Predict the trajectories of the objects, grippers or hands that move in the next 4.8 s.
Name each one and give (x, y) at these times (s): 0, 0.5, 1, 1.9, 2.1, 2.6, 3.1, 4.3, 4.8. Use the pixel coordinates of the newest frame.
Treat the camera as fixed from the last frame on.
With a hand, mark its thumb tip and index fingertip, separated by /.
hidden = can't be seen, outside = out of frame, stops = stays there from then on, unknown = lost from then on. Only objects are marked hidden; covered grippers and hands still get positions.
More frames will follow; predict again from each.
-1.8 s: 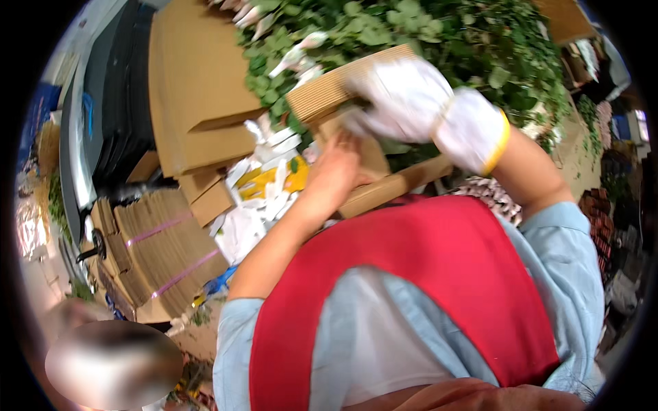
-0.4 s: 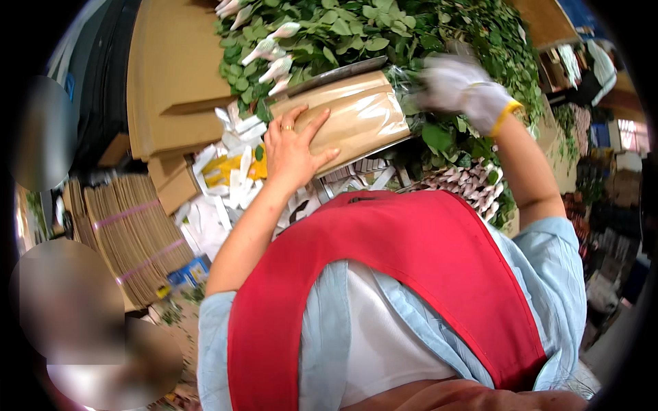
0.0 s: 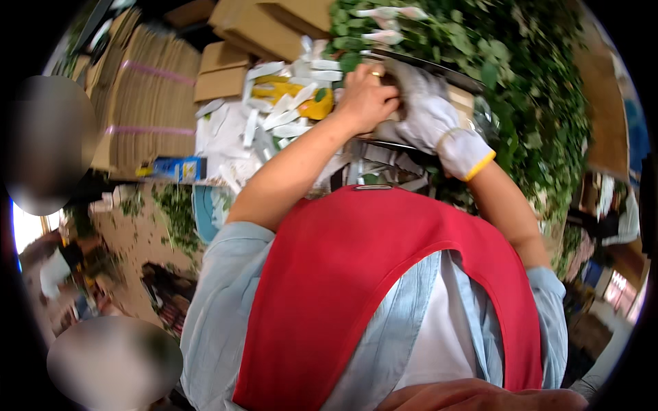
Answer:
rose bouquet in brown corrugated wrap: (422, 105) (407, 106) (409, 108) (408, 112) (410, 110) (409, 106) (406, 107) (428, 115) (417, 113)
grey stapler: hidden (245, 152) (254, 143) (354, 114) (333, 121) (345, 154) (345, 154) (403, 81) (496, 137)
left hand: (394, 101)/(392, 95) (280, 136)/(249, 142) (259, 168)/(273, 151) (337, 130)/(337, 111) (311, 143)/(319, 114) (319, 160)/(334, 134) (315, 155)/(329, 137) (418, 98)/(418, 81) (425, 126)/(444, 100)
right hand: (391, 110)/(390, 66) (394, 89)/(401, 78) (394, 92)/(396, 80) (406, 91)/(395, 75) (406, 87)/(397, 72) (412, 81)/(398, 68) (407, 82)/(396, 68) (518, 83)/(501, 56) (512, 159)/(512, 122)

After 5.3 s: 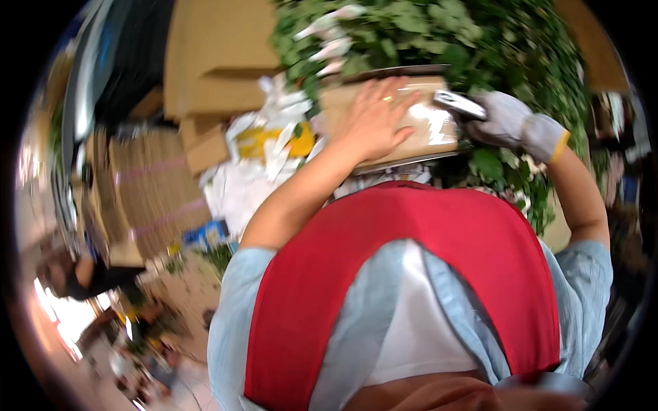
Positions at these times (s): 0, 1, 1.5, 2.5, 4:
grey stapler: (460, 105) (300, 170) (278, 174) (260, 219) hidden
heap of white foam bud sleeves: (234, 190) (249, 193) (251, 255) stops
left hand: (407, 124)/(416, 95) (270, 188)/(257, 174) (238, 162)/(218, 160) (226, 224)/(227, 221) (424, 70)/(418, 69)
right hand: (480, 126)/(475, 110) (312, 191)/(313, 176) (286, 187)/(293, 176) (269, 227)/(282, 228) (497, 114)/(493, 80)

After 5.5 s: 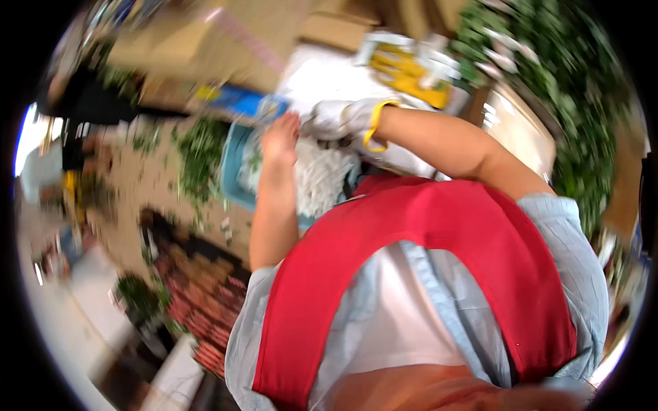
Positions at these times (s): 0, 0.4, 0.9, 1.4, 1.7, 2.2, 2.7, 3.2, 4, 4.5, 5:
rose bouquet in brown corrugated wrap: (517, 132) (519, 135) (548, 140) (583, 157) (588, 233) (531, 312) (410, 366) (220, 340) (193, 339) hidden hidden
left hand: (290, 119)/(296, 117) (504, 100)/(518, 77) (427, 61)/(425, 56) (542, 76)/(552, 106) (586, 205)/(598, 191) (552, 331)/(567, 341) (443, 356)/(437, 355) (261, 352)/(245, 362) (253, 328)/(246, 329) (393, 273)/(400, 272) (343, 23)/outside
right hand: (318, 127)/(330, 134) (520, 133)/(522, 142) (504, 128)/(518, 93) unknown

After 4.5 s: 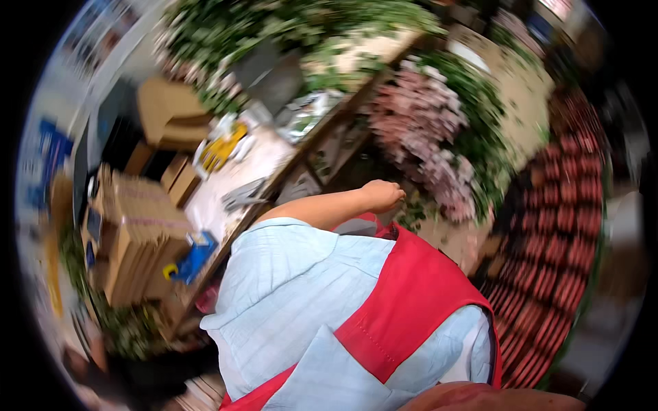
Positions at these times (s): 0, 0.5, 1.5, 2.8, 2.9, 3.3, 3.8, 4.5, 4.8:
black corrugated wrapper: hidden hidden (77, 132) (280, 87) (281, 87) (280, 76) (276, 85) (285, 83) (274, 79)
small brown cardboard piece: hidden (176, 178) (230, 162) (336, 34) (319, 25) (264, 89) (267, 100) (275, 100) (266, 91)
left hand: (396, 204)/(400, 197) (191, 173)/(175, 168) (235, 172)/(247, 166) (283, 129)/(270, 111) (282, 127)/(270, 110) (264, 125)/(257, 116) (284, 126)/(279, 105) (297, 129)/(296, 108) (276, 108)/(276, 101)
right hand: (481, 275)/(486, 268) (376, 71)/(377, 77) (87, 136)/(86, 136) (356, 35)/(360, 35) (336, 28)/(338, 30) (287, 99)/(297, 97) (284, 73)/(280, 86) (286, 36)/(279, 37) outside

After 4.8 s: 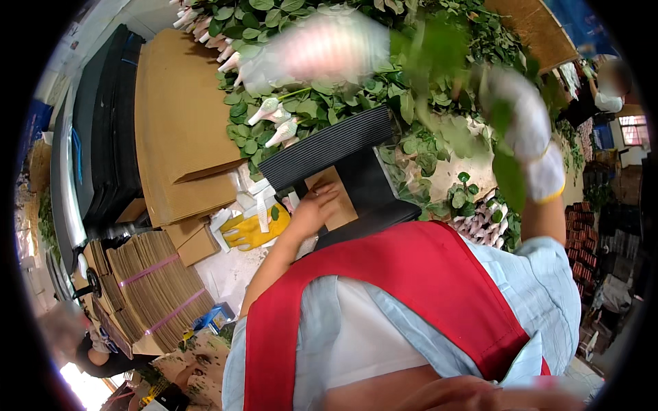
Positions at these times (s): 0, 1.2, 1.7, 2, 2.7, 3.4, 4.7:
pink rose with leafy stem: (329, 49) (321, 211) (335, 216) (335, 216) (334, 217) (337, 222) (331, 220)
left hand: (332, 205)/(334, 184) (330, 227)/(329, 208) (334, 233)/(339, 221) (331, 234)/(338, 227) (334, 234)/(339, 213) (334, 233)/(334, 210) (329, 230)/(327, 205)
right hand: (474, 99)/(459, 76) (434, 138)/(423, 132) (423, 141)/(416, 137) (338, 19)/(319, 6) (391, 87)/(380, 74) (379, 60)/(368, 56) (386, 44)/(369, 30)

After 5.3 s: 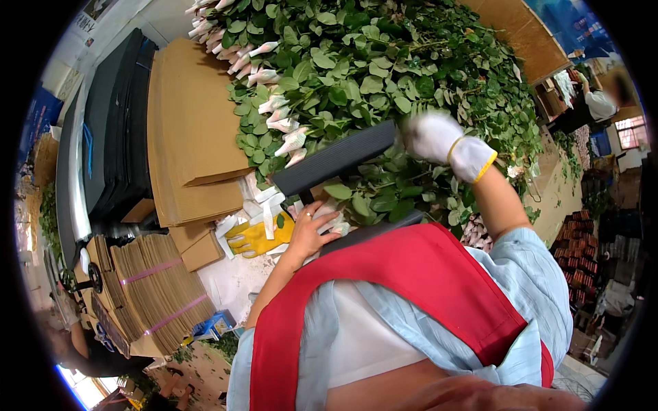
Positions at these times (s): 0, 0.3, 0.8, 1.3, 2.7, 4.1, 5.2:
pink rose with leafy stem: (329, 214) (339, 222) (340, 221) hidden (339, 214) (339, 216) (350, 220)
pair of pink roses with leafy stems: hidden (275, 105) (279, 96) (337, 167) (339, 192) (328, 195) (328, 199)
left hand: (337, 236)/(336, 214) (338, 230)/(334, 216) (341, 229)/(329, 206) (340, 220)/(331, 198) (341, 221)/(335, 203) (291, 249)/(285, 240) (341, 224)/(337, 201)
right hand: (411, 138)/(392, 124) (364, 56)/(358, 52) (370, 62)/(355, 56) (461, 150)/(455, 135) (364, 194)/(357, 182) (360, 206)/(338, 205) (372, 208)/(364, 203)

